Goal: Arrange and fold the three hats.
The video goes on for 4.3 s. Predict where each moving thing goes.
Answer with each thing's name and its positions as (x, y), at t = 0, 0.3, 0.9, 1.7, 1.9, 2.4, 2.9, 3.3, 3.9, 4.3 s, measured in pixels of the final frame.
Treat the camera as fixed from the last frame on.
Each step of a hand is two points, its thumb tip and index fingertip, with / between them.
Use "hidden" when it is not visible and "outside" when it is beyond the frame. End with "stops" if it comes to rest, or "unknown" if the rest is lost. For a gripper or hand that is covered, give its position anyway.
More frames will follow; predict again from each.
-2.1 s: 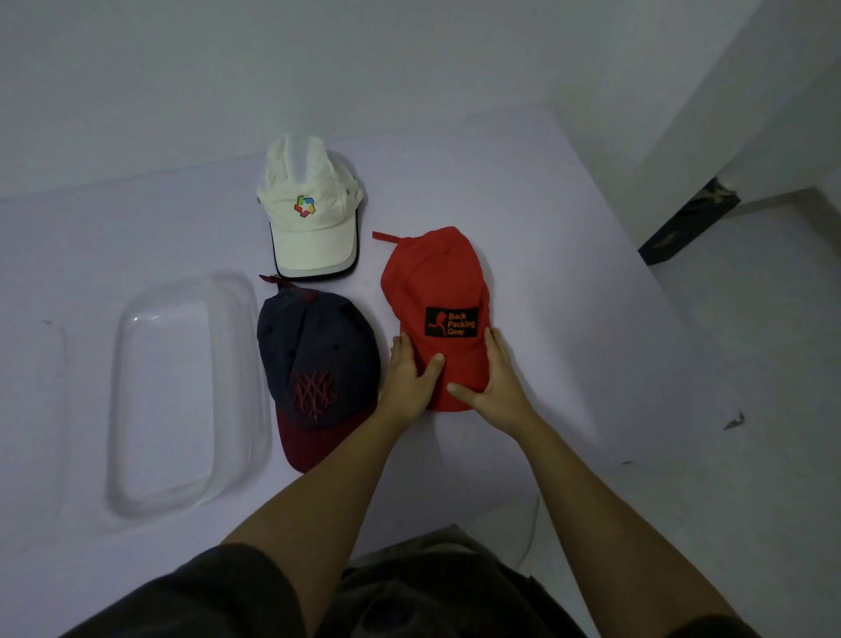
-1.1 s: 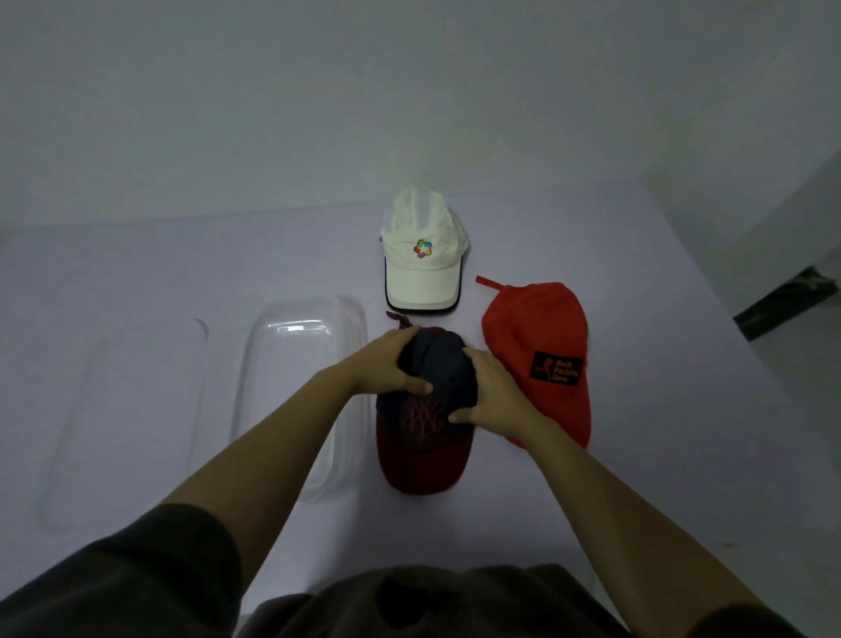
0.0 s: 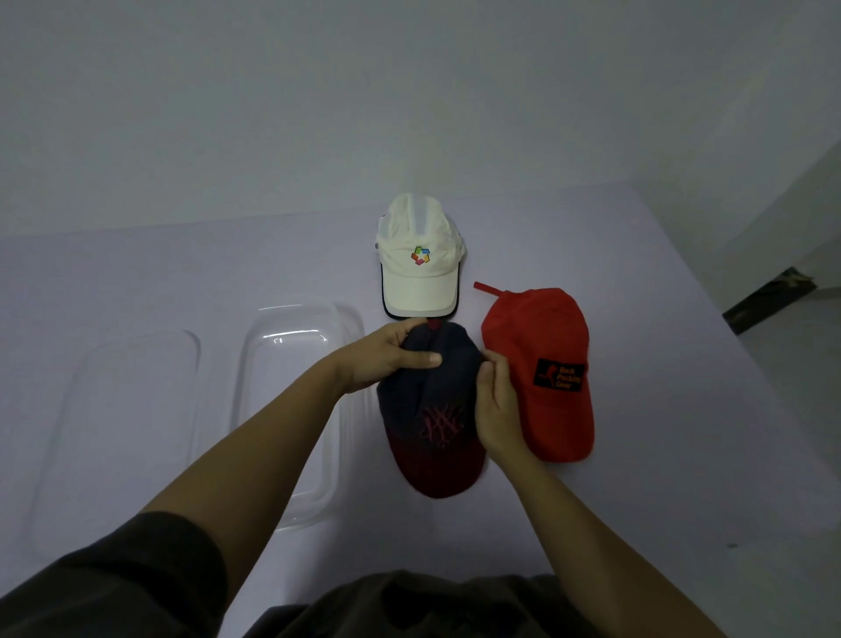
navy cap with maroon brim: (434, 408) (429, 400) (440, 403) (431, 430) (419, 424) (432, 433) (439, 431) (429, 422) (440, 437) (440, 437)
left hand: (440, 360)/(452, 337) (441, 354)/(451, 334) (413, 326)/(416, 352) (398, 368)/(411, 362) (376, 356)/(390, 355) (383, 371)/(399, 364) (373, 368)/(386, 366) (377, 356)/(387, 345) (513, 344)/(498, 300) (549, 361)/(527, 301)
right hand: (480, 364)/(465, 358) (480, 356)/(474, 380) (500, 346)/(488, 378) (458, 376)/(452, 369) (493, 360)/(483, 363) (478, 392)/(464, 381) (486, 386)/(470, 374) (471, 378)/(462, 350) (582, 365)/(583, 298) (570, 383)/(574, 310)

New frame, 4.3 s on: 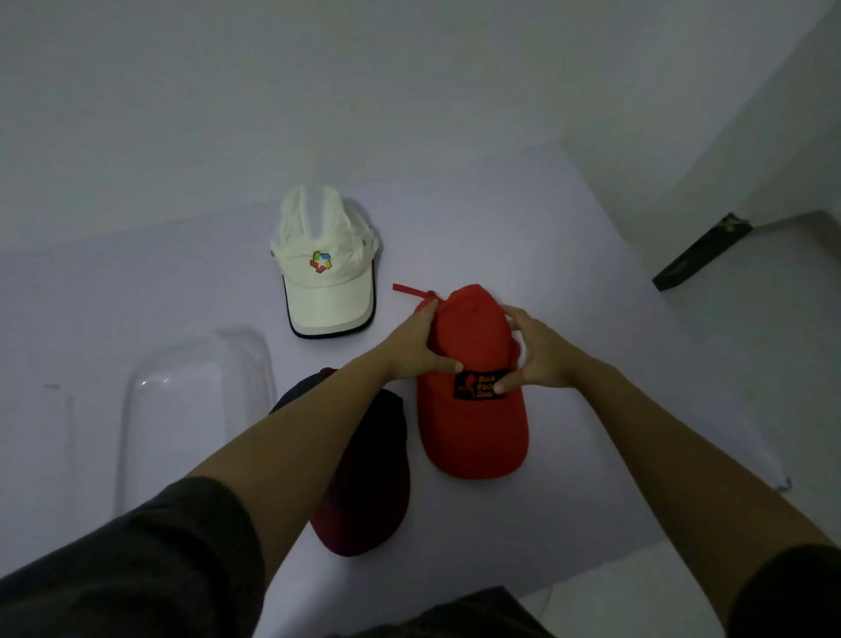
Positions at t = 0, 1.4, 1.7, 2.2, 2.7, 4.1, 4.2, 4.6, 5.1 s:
left hand: (464, 374)/(442, 303) (434, 355)/(443, 347) (410, 348)/(428, 344) (508, 307)/(493, 311) (480, 278)/(474, 270) (445, 323)/(437, 338) (433, 330)/(433, 339) (418, 321)/(417, 329) (414, 306)/(411, 304)
right hand: (490, 396)/(494, 307) (548, 341)/(515, 341) (551, 345)/(519, 343) (529, 347)/(504, 357) (529, 348)/(505, 349) (509, 348)/(510, 331) (510, 359)/(514, 336) (527, 350)/(517, 347) (517, 317)/(516, 307)

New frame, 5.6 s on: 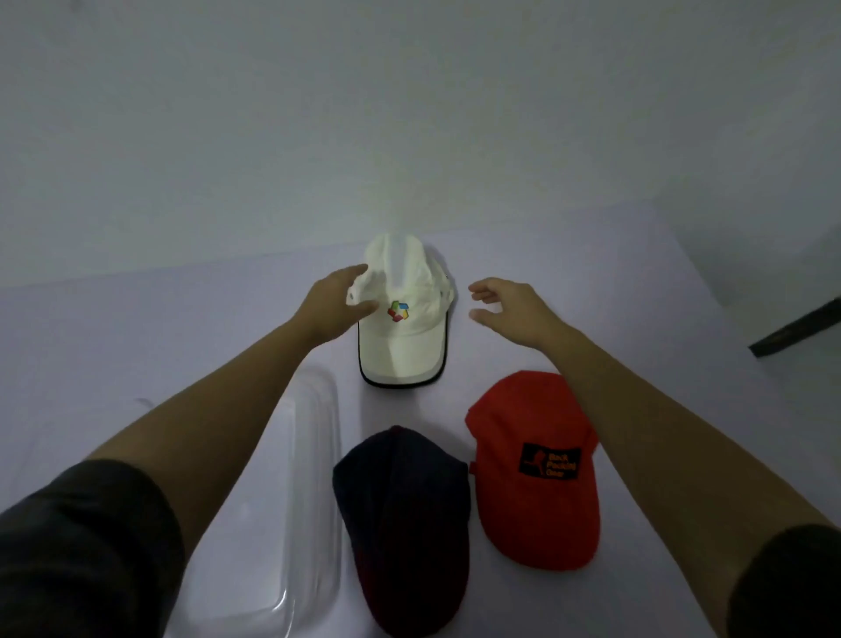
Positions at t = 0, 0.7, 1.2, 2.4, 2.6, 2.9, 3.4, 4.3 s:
white cap with colorful logo: (402, 312) (395, 324) (397, 332) (386, 322) (386, 329) (394, 316) (394, 337) (392, 354)
left hand: (378, 302)/(361, 264) (383, 343)/(376, 284) (382, 328)/(380, 314) (386, 278)/(391, 283) (393, 280)/(400, 273) (354, 249)/(364, 269) (341, 285)/(357, 304) (355, 314)/(364, 307)
right hand: (470, 314)/(472, 287) (410, 349)/(424, 288) (414, 324)/(427, 295) (426, 283)/(430, 275) (424, 287)/(419, 287) (439, 282)/(430, 287) (443, 277)/(421, 303) (435, 316)/(432, 311)

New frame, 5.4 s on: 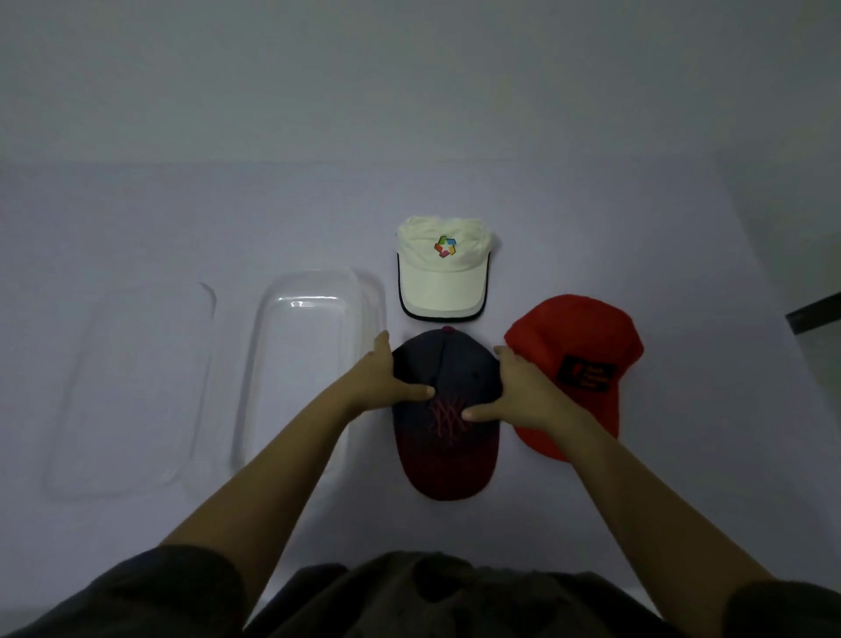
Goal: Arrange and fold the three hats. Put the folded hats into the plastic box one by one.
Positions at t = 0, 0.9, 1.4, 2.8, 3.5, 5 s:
navy cap with maroon brim: (447, 412) (403, 376) (256, 401) (297, 408) (306, 422) (306, 422)
red cap with black patch: (578, 368) (578, 368) (578, 368) (578, 368) (578, 368) (533, 317)
left hand: (436, 390)/(389, 333) (364, 328)/(351, 311) (219, 390)/(211, 356) (223, 355)/(234, 350) (408, 314)/(405, 289) (521, 269)/(524, 278)
right hand: (463, 421)/(489, 353) (401, 373)/(447, 309) (249, 414)/(308, 343) (330, 376)/(339, 361) (490, 341)/(504, 311) (486, 410)/(582, 361)

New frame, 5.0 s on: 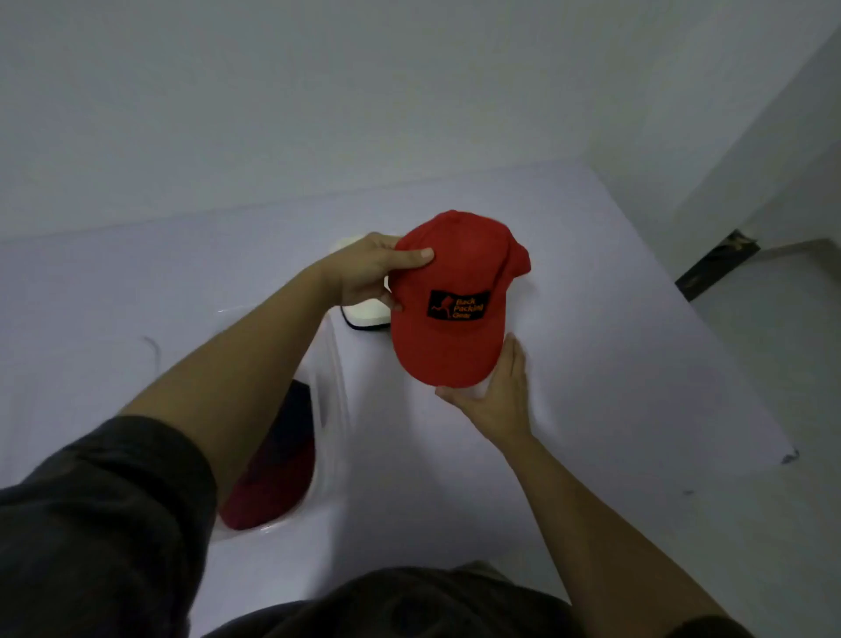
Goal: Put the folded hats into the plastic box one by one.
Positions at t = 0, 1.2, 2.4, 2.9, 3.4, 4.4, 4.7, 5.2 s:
navy cap with maroon brim: (276, 454) (244, 445) (245, 444) (251, 444) stops
red cap with black patch: (453, 297) (191, 329) (208, 350) (215, 354) (207, 357) (233, 361) (238, 362) (263, 363)
left hand: (431, 256)/(438, 265) (147, 315)/(181, 317) (187, 361)/(203, 372) (180, 358)/(183, 365) (185, 449)/(192, 366) (202, 383)/(209, 354) (249, 403)/(242, 362) (262, 353)/(282, 348)
right hand: (432, 388)/(506, 331) (218, 468)/(247, 375) (231, 416)/(266, 316) (239, 399)/(274, 335) (256, 430)/(273, 348) (295, 383)/(293, 351) (288, 371)/(288, 356) (284, 366)/(289, 361)

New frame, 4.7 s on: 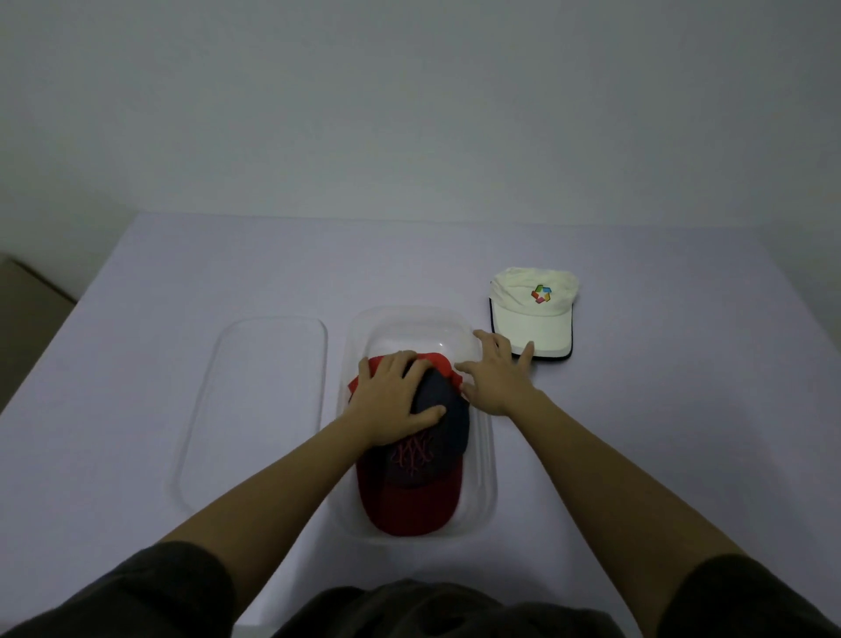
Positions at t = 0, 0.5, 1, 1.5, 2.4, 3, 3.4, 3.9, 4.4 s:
red cap with black patch: (435, 364) (449, 369) (453, 366) (450, 362) (449, 348) (449, 348) (406, 348) (400, 357) (404, 373)
white cap with colorful logo: (534, 312) (534, 312) (534, 312) (534, 312) (537, 312) (495, 247) (429, 256) (433, 308) (442, 336)
left hand: (442, 405)/(427, 364) (438, 359)/(451, 359) (441, 356)/(447, 349) (437, 338)/(450, 331) (536, 301)/(524, 279) (477, 237)/(468, 236) (406, 257)/(403, 252) (417, 326)/(387, 327) (420, 347)/(409, 347)
right hand: (460, 383)/(456, 368) (456, 377)/(456, 372) (465, 376)/(461, 372) (470, 357)/(476, 334) (527, 343)/(578, 325) (487, 342)/(523, 311) (409, 417)/(442, 331) (406, 441)/(433, 346) (407, 447)/(439, 357)

